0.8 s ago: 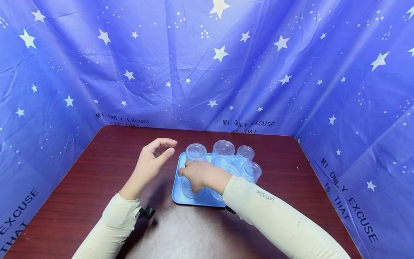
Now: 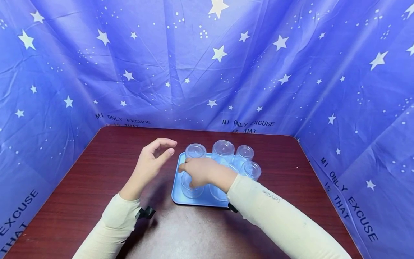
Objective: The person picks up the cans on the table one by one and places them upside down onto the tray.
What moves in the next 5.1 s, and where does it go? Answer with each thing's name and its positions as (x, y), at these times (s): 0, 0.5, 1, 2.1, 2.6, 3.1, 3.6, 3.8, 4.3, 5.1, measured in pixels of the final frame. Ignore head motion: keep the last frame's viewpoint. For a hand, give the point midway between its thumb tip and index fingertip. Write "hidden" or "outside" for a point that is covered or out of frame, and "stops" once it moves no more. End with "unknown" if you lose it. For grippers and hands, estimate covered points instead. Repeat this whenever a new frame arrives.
left hand: (179, 147) (180, 149) (184, 151) (192, 158) (196, 162) (200, 166) (203, 169) (205, 171) (203, 173) (198, 172)
right hand: (190, 180) (191, 177) (195, 174) (207, 171) (216, 171) (221, 173) (227, 175) (230, 177) (231, 178) (245, 172)

